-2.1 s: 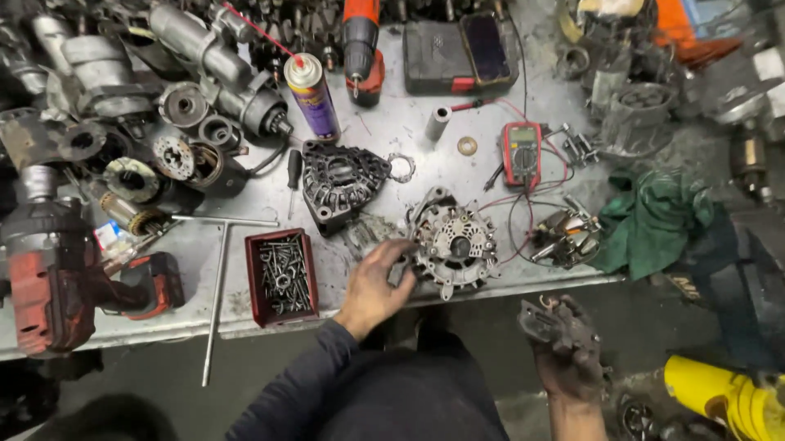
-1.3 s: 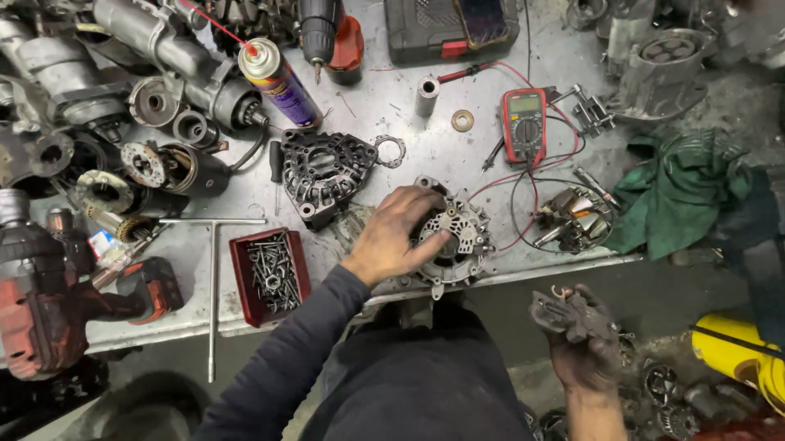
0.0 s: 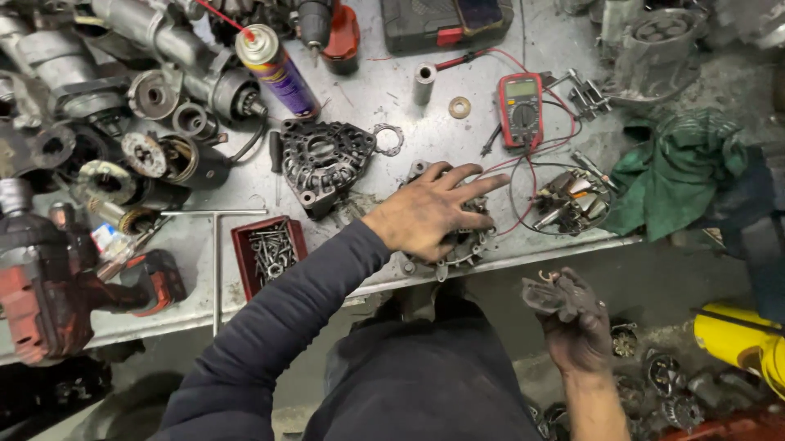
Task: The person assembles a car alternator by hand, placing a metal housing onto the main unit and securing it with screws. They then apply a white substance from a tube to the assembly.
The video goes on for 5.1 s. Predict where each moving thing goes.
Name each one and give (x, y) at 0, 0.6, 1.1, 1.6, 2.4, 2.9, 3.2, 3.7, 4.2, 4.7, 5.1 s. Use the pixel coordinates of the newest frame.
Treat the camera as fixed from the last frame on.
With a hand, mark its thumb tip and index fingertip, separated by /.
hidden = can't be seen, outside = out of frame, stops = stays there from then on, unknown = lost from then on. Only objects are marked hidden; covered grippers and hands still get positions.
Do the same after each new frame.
dark gray voltage regulator housing: (553, 296) (549, 291) (544, 301) (530, 288) (518, 298) (513, 298) (485, 297) (453, 269) (451, 259) (458, 252) (459, 240)
left hand: (444, 252)/(489, 223) (438, 272)/(437, 188) (440, 279)/(424, 194) (442, 274)/(418, 200) (441, 269)/(415, 198) (438, 265)/(416, 215) (443, 306)/(431, 266) (424, 287)/(416, 259) (424, 278)/(414, 252) (430, 279)/(415, 245) (442, 271)/(429, 211)
right hand: (591, 322)/(566, 270) (595, 310)/(567, 287) (588, 317)/(560, 283) (564, 306)/(539, 271) (554, 316)/(528, 279) (549, 319)/(528, 278) (509, 323)/(506, 274) (459, 296)/(485, 254) (462, 286)/(484, 246) (471, 275)/(499, 231) (472, 262)/(507, 205)

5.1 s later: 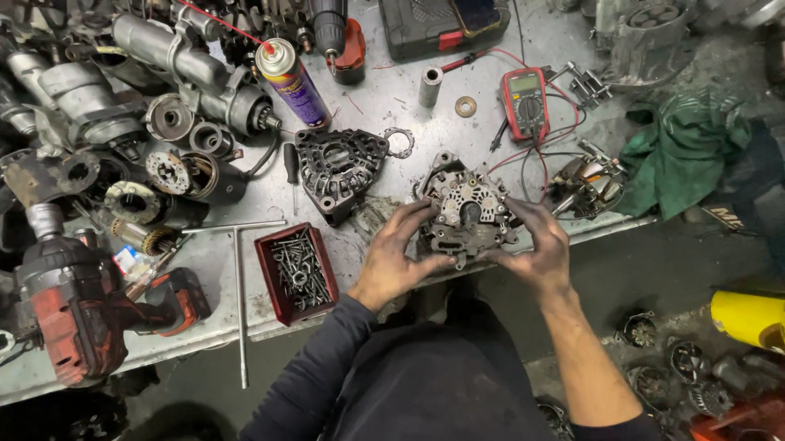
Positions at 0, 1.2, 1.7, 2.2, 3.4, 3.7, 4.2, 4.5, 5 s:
dark gray voltage regulator housing: (466, 236) (454, 248) stops
red bin of screws: (297, 272) (297, 272) (297, 272) (287, 286) (285, 282) (295, 280) (304, 272) (311, 273) (315, 269)
left hand: (453, 266)/(436, 210) (368, 337)/(347, 325) (240, 297)/(232, 286) (239, 286)/(257, 263) (273, 323)/(272, 280) (263, 290)/(261, 269) (253, 287)/(249, 268) (279, 291)/(280, 280) (275, 293)/(272, 282)

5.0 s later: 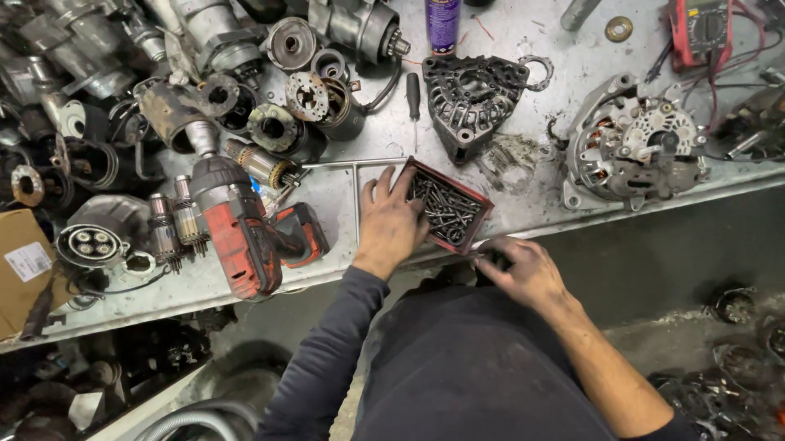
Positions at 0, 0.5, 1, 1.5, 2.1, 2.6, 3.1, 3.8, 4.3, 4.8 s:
small metal screw: hidden hidden hidden hidden hidden hidden (480, 234) (470, 256) (453, 297) (435, 276)
left hand: (422, 222)/(418, 212) (436, 212)/(430, 202) (434, 223)/(433, 205) (443, 217)/(443, 193) (449, 219)/(449, 220) (456, 214)/(452, 218) (468, 229)/(468, 217) (464, 265)/(464, 247) (451, 304)/(457, 310) (431, 282)/(439, 277)
right hand: (478, 264)/(484, 248) (482, 269)/(487, 255) (490, 270)/(496, 257) (492, 271)/(495, 258) (491, 271)/(496, 257) (493, 270)/(496, 260) (488, 250)/(480, 241) (468, 266)/(472, 251) (462, 318)/(454, 297) (462, 238)/(465, 227)

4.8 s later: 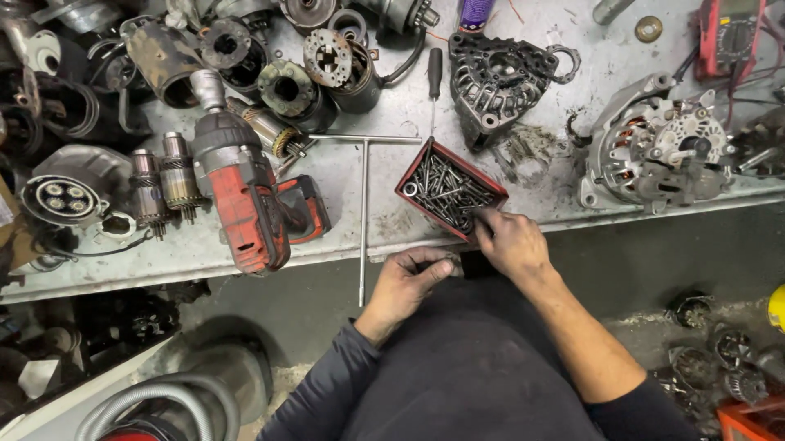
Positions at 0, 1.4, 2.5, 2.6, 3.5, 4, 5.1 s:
small metal screw: (451, 261) (433, 256) (468, 256) (463, 259) (476, 249) (485, 243) (513, 302)
left hand: (448, 266)/(454, 262) (434, 260)/(433, 251) (463, 264)/(461, 252) (457, 266)/(453, 254) (432, 255)/(439, 250) (480, 255)/(477, 231) (525, 320)/(521, 270)
right hand: (477, 224)/(479, 213) (486, 197)/(493, 191) (477, 269)/(473, 275) (472, 272)/(469, 279) (466, 202)/(478, 193) (507, 234)/(495, 241) (542, 291)/(523, 294)

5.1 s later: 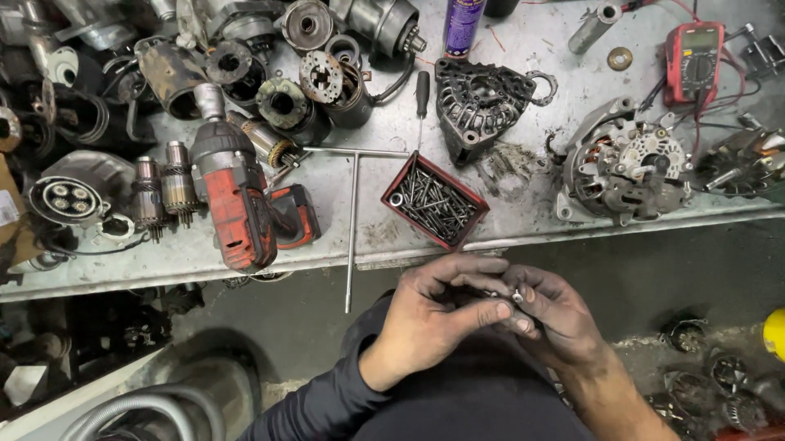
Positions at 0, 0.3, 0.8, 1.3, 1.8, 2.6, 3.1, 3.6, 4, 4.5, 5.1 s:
small metal screw: hidden hidden hidden hidden hidden hidden hidden (503, 214) (511, 238) (525, 263) (529, 280)
left hand: (506, 310)/(503, 265) (506, 315)/(504, 284) (494, 312)/(510, 295) (421, 244)/(431, 232) (419, 250)/(420, 237) (465, 214)/(457, 204) (474, 207)/(469, 210) (500, 210)/(501, 214) (492, 237)/(501, 240) (516, 263)/(521, 283) (520, 289)/(528, 287)
right hand: (527, 290)/(510, 294) (521, 297)/(511, 302) (530, 303)/(517, 309) (475, 215)/(470, 214) (476, 243)/(491, 206) (492, 232)/(490, 206) (499, 248)/(493, 227) (511, 251)/(523, 223) (523, 244)/(519, 235) (535, 259)/(523, 261) (535, 275)/(527, 268)

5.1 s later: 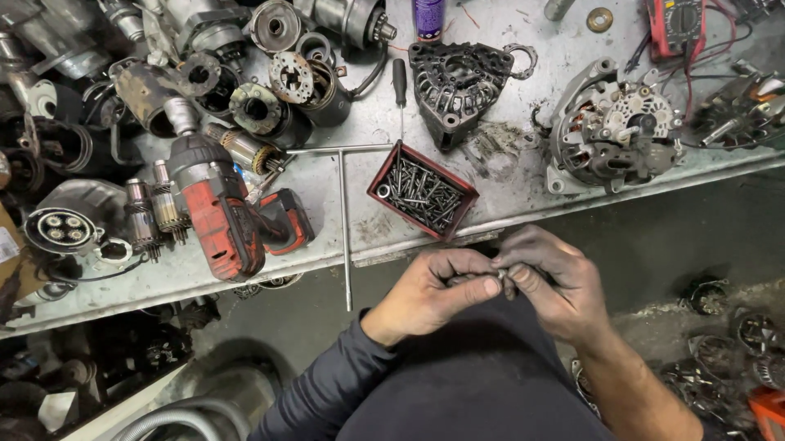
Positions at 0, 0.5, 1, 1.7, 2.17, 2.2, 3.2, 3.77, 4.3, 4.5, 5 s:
dark gray voltage regulator housing: (635, 157) (635, 157) (635, 157) (619, 172) (612, 171) stops
small metal screw: (502, 276) (514, 290) (680, 190) (632, 187) (634, 180) (636, 181) (635, 179) (653, 169) (651, 171) (654, 168) (648, 176)
left hand: (492, 287)/(502, 283) (506, 294)/(510, 284) (537, 213)/(536, 196) (623, 199)/(612, 129) (621, 200)/(609, 134) (621, 200)/(608, 134) (617, 204)/(606, 136) (619, 202)/(608, 134) (616, 198)/(619, 124) (615, 200)/(621, 126) (610, 203)/(618, 129)
right hand: (509, 270)/(500, 264) (518, 301)/(514, 282) (684, 199)/(683, 186) (652, 193)/(645, 185) (648, 184)/(653, 179) (649, 184)/(653, 178) (641, 183)/(643, 177) (655, 174)/(660, 127) (653, 177)/(654, 128) (656, 178)/(653, 125) (650, 184)/(665, 171)

